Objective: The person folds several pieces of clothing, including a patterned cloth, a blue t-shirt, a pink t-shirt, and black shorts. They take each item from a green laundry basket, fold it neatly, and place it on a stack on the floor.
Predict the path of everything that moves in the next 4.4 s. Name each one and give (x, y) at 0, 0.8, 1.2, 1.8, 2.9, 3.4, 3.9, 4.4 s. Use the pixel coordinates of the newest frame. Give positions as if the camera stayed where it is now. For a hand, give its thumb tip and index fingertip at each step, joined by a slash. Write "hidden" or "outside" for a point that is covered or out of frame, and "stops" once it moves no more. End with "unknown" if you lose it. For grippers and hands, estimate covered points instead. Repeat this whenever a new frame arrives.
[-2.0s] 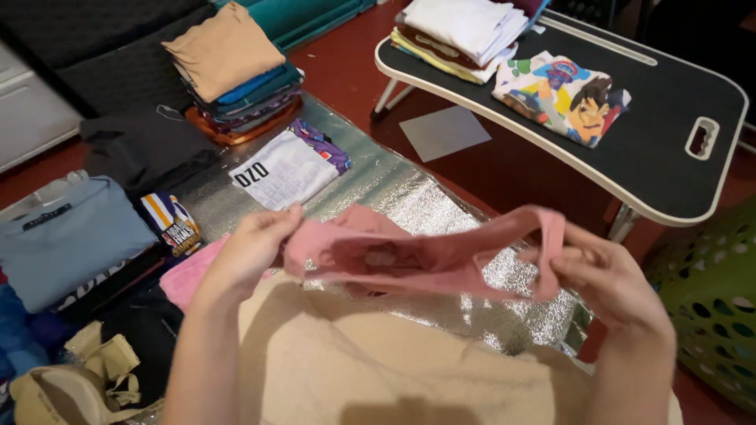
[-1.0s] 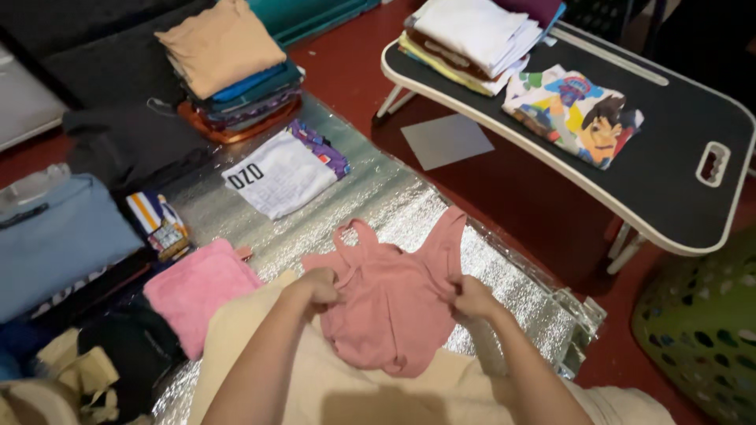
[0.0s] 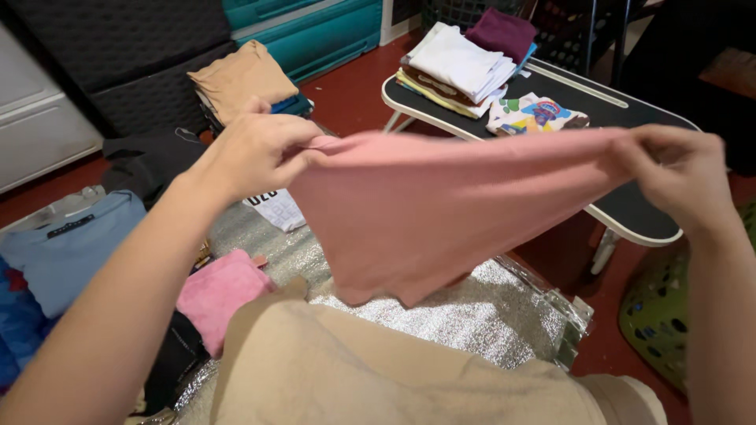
pink tank top: (425, 207) (392, 257) (382, 253) (383, 248) (387, 242) (416, 296) (406, 308) (420, 262)
left hand: (319, 161)/(320, 143) (339, 225)/(339, 198) (436, 297)/(453, 285) (425, 271)/(426, 268) (419, 289)/(403, 247) (395, 335)/(403, 319) (344, 260)/(339, 252) (326, 203)/(323, 205)
right hand: (623, 146)/(622, 147) (488, 225)/(490, 215) (449, 330)/(453, 324) (450, 297)/(448, 295) (451, 289)/(443, 281) (462, 334)/(469, 335) (456, 274)/(466, 274) (519, 231)/(519, 235)

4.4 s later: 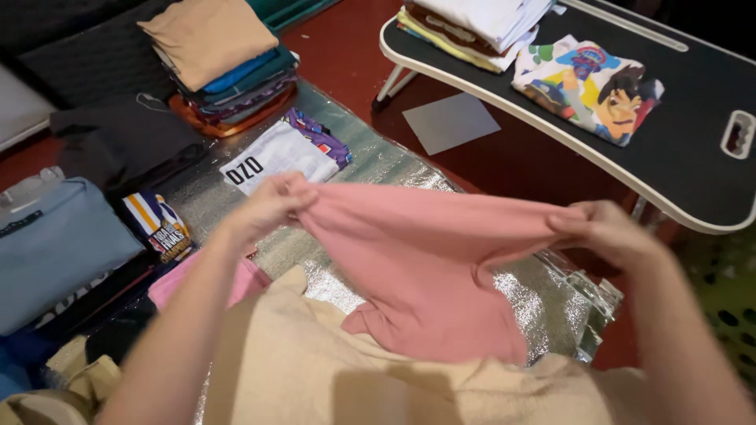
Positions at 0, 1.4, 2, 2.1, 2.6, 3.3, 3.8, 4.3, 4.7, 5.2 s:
pink tank top: (431, 260) (437, 255) (413, 254) (413, 264) (409, 260) (438, 246) (430, 229) (408, 243) (409, 277) (411, 268)
left hand: (315, 193)/(312, 195) (299, 207)/(296, 190) (305, 273)/(328, 268) (305, 297)/(322, 289) (304, 290)/(309, 282) (289, 165)/(295, 173) (285, 165)/(289, 156) (292, 270)/(305, 270) (300, 318)/(303, 310) (302, 305)/(300, 296)
right hand: (549, 218)/(548, 221) (630, 212)/(614, 189) (545, 293)/(529, 284) (533, 311)/(514, 295) (535, 296)/(528, 286) (647, 177)/(629, 168) (597, 189)/(597, 177) (537, 272)/(529, 265) (535, 329)/(524, 325) (531, 316)/(530, 309)

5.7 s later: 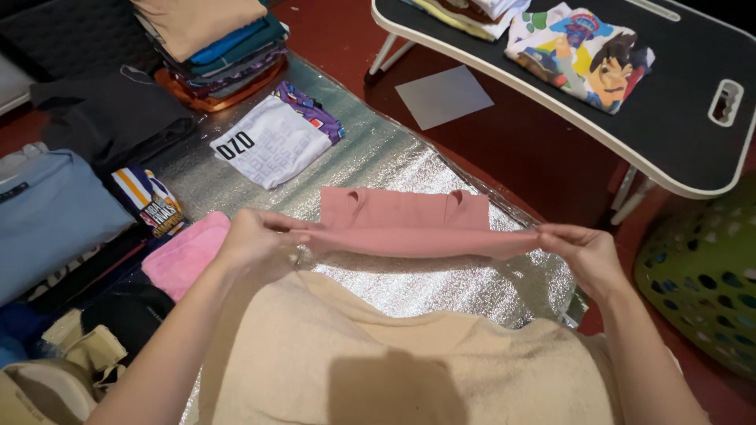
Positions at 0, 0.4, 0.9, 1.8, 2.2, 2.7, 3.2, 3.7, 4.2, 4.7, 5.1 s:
pink tank top: (408, 228) (428, 200) (414, 204) (404, 221) (403, 214) (389, 216) (397, 205) (407, 198) (420, 212) (425, 220) (420, 225)
left hand: (305, 236)/(305, 228) (268, 177)/(262, 160) (257, 112)/(263, 104) (295, 225)/(297, 226) (318, 183)/(319, 183) (335, 204)/(307, 210) (349, 196)/(336, 194) (456, 232)/(451, 208) (397, 233)/(377, 215) (419, 246)/(402, 218) (420, 248)/(393, 221)
right hand: (545, 237)/(541, 228) (610, 194)/(620, 172) (600, 136)/(610, 138) (526, 242)/(525, 244) (499, 202)/(499, 208) (466, 193)/(470, 189) (412, 216)/(404, 208) (463, 196)/(438, 199) (451, 235)/(449, 214) (468, 239)/(472, 237) (453, 233)/(471, 243)

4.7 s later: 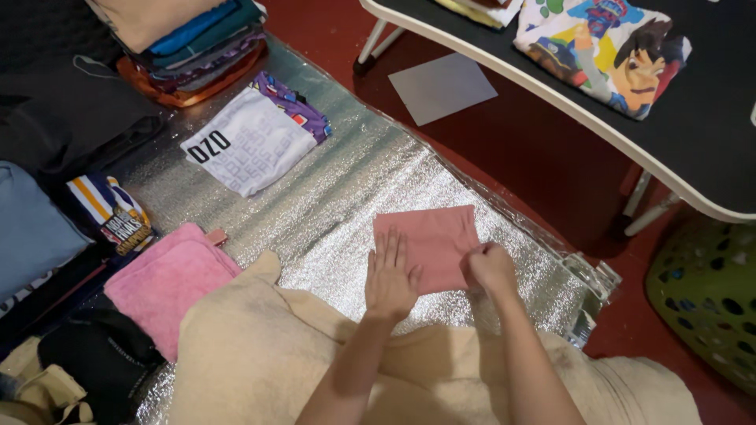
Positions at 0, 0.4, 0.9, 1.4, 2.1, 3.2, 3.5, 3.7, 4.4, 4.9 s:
pink tank top: (428, 248) (427, 250) (419, 244) (285, 152) (253, 132) (263, 118) stops
left hand: (419, 264)/(401, 231) (420, 266)/(390, 235) (383, 229)/(371, 232) (235, 154)/(229, 149) (238, 159)/(210, 143) outside outside outside outside outside
right hand: (472, 254)/(477, 251) (456, 245)/(475, 255) (433, 229)/(455, 231) (289, 117)/(311, 104) (274, 130)/(265, 101) outside outside outside outside unknown

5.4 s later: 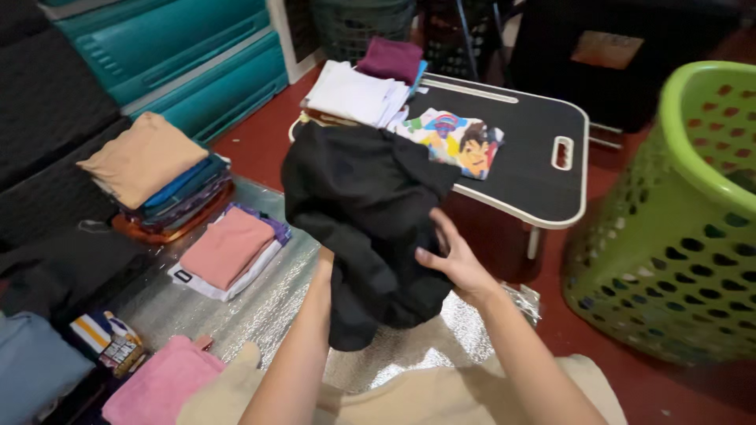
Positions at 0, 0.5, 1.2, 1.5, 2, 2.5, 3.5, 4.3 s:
black shorts with white drawstring: (369, 224) (352, 275) (358, 315) (376, 321) (389, 330) (362, 301) (371, 303) (395, 317)
left hand: (343, 251)/(343, 242) (284, 252)/(268, 238) (335, 251)/(328, 264) (405, 282)/(410, 285) (390, 271)/(392, 259) (291, 360)/(285, 358) (293, 291)/(275, 293) (390, 294)/(376, 323)
right hand: (417, 252)/(426, 210) (395, 257)/(387, 240) (401, 270)/(399, 271) (357, 326)/(353, 331) (362, 300)/(351, 308) (392, 248)/(372, 235) (472, 254)/(485, 254) (360, 276)/(350, 272)

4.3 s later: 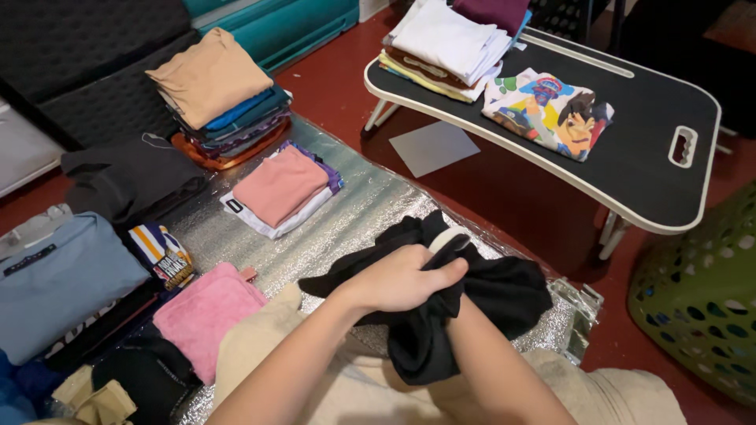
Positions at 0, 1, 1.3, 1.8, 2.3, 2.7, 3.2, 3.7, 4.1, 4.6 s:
black shorts with white drawstring: (455, 289) (454, 287) (379, 255) (408, 260) (391, 296) (412, 284) (422, 301) (418, 306) (414, 305) (412, 307)
left hand: (462, 266)/(436, 292) (347, 207)/(423, 209) (224, 162)/(268, 147) (360, 203)/(331, 205) (408, 181)/(443, 235) (359, 315)/(356, 295) (354, 286)/(346, 274) (393, 300)/(404, 289) (401, 309)/(387, 294) (356, 220)/(344, 203)
right hand: (412, 238)/(402, 232) (409, 253)/(395, 254) (481, 180)/(459, 186) (499, 228)/(522, 195) (418, 298)/(391, 267) (473, 289)/(471, 269) (502, 301)/(508, 287) (501, 348)/(515, 327) (423, 301)/(420, 291) (418, 292)/(415, 299)

